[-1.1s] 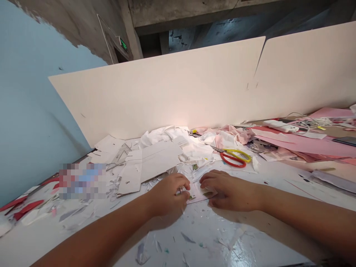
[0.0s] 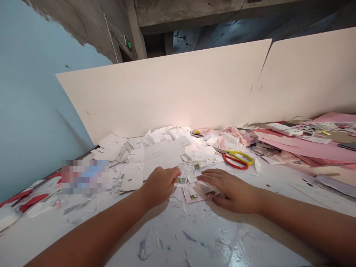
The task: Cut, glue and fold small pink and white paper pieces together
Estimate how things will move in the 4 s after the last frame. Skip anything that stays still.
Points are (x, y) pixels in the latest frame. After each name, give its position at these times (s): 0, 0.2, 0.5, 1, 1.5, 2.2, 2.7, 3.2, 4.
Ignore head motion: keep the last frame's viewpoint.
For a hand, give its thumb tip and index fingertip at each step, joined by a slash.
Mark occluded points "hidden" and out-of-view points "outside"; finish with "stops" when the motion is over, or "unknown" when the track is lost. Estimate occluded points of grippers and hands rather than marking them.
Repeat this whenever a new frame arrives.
small pink printed paper card: (199, 192) (198, 193) (194, 195) (192, 195) (193, 194) (195, 196) (194, 198) (201, 194) (193, 183)
left hand: (173, 177)/(178, 180) (179, 184)/(182, 187) (181, 185)/(179, 192) (178, 182)/(181, 186) (178, 180)/(181, 179) (190, 191)/(187, 178) (188, 188)/(187, 178) (195, 204)/(194, 189) (177, 177)/(184, 175)
right hand: (214, 197)/(199, 182) (211, 199)/(198, 182) (209, 199)/(195, 191) (211, 201)/(196, 196) (215, 203)/(199, 197) (200, 194)/(197, 199) (202, 197)/(201, 201) (218, 172)/(226, 179) (207, 183)/(201, 172)

